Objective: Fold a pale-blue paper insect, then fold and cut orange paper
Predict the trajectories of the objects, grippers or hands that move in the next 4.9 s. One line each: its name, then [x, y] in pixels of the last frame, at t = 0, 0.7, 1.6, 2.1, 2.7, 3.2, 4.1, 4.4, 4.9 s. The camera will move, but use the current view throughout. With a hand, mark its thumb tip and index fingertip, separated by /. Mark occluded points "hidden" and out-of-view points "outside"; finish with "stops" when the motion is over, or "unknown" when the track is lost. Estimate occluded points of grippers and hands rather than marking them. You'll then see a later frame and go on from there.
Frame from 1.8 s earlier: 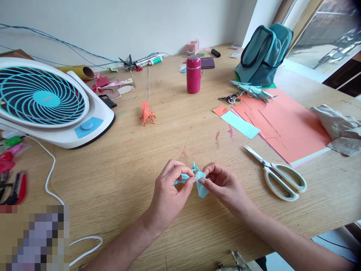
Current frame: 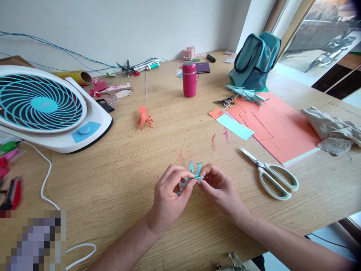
pale-blue origami insect half with four legs: [183, 185] [183, 185] [177, 178] [183, 181] [184, 179] [184, 179] [185, 182] stops
pale-blue origami insect half with long body and two legs: [198, 177] [196, 185] [203, 177] [205, 179] [207, 180] [205, 183] stops
left hand: [192, 180]/[195, 180] [186, 171]/[191, 174] [181, 182]/[184, 176] [185, 185]/[189, 177] [187, 183]/[191, 175] [187, 183]/[192, 177] [186, 186]/[194, 180] [186, 187]/[192, 178] [188, 189]/[193, 180]
right hand: [195, 182]/[201, 180] [196, 181]/[200, 177] [205, 168]/[207, 170] [203, 172]/[204, 174] [196, 183]/[197, 178] [197, 186]/[192, 176] [197, 188]/[190, 180] stops

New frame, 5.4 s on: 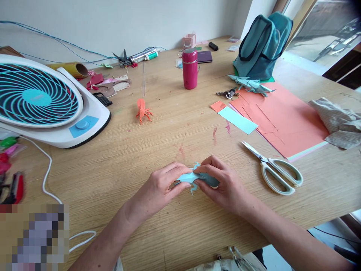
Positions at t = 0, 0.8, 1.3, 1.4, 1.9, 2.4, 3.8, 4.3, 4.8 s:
pale-blue origami insect half with long body and two legs: [206, 179] [208, 180] [208, 181] [208, 181] [211, 177] [208, 181] [211, 175] [212, 169] [212, 171]
right hand: [196, 181]/[192, 175] [200, 180]/[193, 177] [200, 181]/[194, 180] [199, 184]/[194, 181] [200, 180]/[197, 179] [200, 188]/[195, 179] [202, 175]/[199, 170] [205, 169]/[199, 167] [204, 171]/[198, 171]

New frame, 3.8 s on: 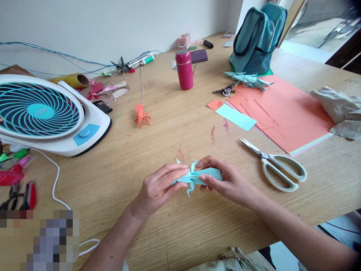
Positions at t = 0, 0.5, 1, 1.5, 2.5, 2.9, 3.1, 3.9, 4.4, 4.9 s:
left hand: [185, 185]/[191, 173] [184, 181]/[190, 172] [184, 182]/[191, 172] [186, 180]/[194, 171] [187, 182]/[197, 178] [185, 184]/[197, 177] [187, 186]/[197, 176] [188, 185]/[196, 176] [189, 184]/[194, 173] [186, 184]/[191, 170]
right hand: [199, 176]/[196, 170] [201, 170]/[196, 167] [200, 172]/[196, 171] [197, 178]/[199, 170] [194, 181]/[197, 170] [194, 181]/[196, 168] [195, 175]/[196, 168] [194, 180]/[197, 167] [193, 185]/[193, 174] [195, 183]/[192, 171]

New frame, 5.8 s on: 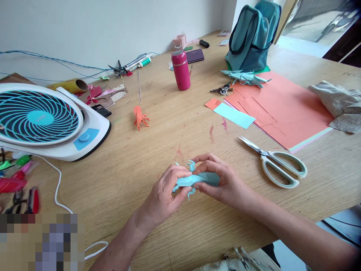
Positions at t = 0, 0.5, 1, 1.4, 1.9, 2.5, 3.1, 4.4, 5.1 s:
right hand: [195, 186]/[194, 179] [196, 180]/[194, 176] [198, 185]/[193, 178] [198, 185]/[194, 179] [197, 185]/[193, 178] [197, 181]/[195, 174] [195, 185]/[193, 176] [198, 178]/[197, 171] [196, 180]/[195, 174]

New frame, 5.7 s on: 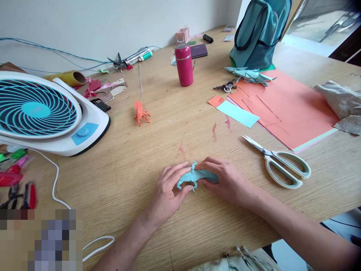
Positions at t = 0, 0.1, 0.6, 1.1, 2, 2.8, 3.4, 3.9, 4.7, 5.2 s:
pale-blue origami insect half with four legs: [187, 177] [186, 176] [185, 177] [179, 174] [186, 181] [179, 173] [181, 173] [181, 175] stops
pale-blue origami insect half with long body and two legs: [207, 175] [206, 177] [204, 176] [214, 165] [206, 179] [207, 173] [199, 173] [200, 175] [203, 175] [201, 173]
left hand: [190, 184]/[193, 170] [187, 183]/[191, 168] [183, 181]/[188, 172] [182, 179]/[183, 166] [195, 183]/[197, 177] [182, 179]/[185, 171] [185, 178]/[189, 167] [187, 179]/[190, 169] [186, 181]/[189, 171] [185, 181]/[187, 171]
right hand: [200, 180]/[194, 173] [201, 182]/[193, 173] [201, 180]/[191, 173] [209, 170]/[205, 166] [199, 188]/[191, 180] [200, 178]/[196, 173] [201, 178]/[190, 167] [202, 180]/[187, 166] [202, 181]/[191, 171] [205, 178]/[191, 170]

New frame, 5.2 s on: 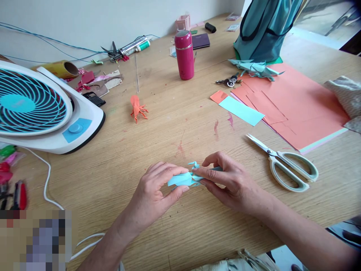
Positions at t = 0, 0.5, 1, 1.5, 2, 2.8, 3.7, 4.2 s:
pale-blue origami insect half with four legs: [180, 180] [182, 181] [189, 180] [189, 180] [185, 180] [193, 188] [192, 185] [186, 181]
pale-blue origami insect half with long body and two legs: [202, 176] [208, 178] [207, 179] [213, 178] [212, 178] [213, 181] [216, 180] [213, 178]
left hand: [185, 185]/[188, 174] [186, 185]/[189, 176] [184, 184]/[192, 176] [184, 185]/[191, 175] [186, 185]/[191, 174] [190, 191]/[198, 182] [188, 189]/[198, 179] [190, 187]/[195, 176]
right hand: [206, 181]/[191, 173] [203, 184]/[198, 175] [206, 179]/[201, 180] [205, 183]/[200, 178] [202, 184]/[197, 176] [206, 189]/[199, 182] [206, 189]/[200, 182] [202, 186]/[201, 178]

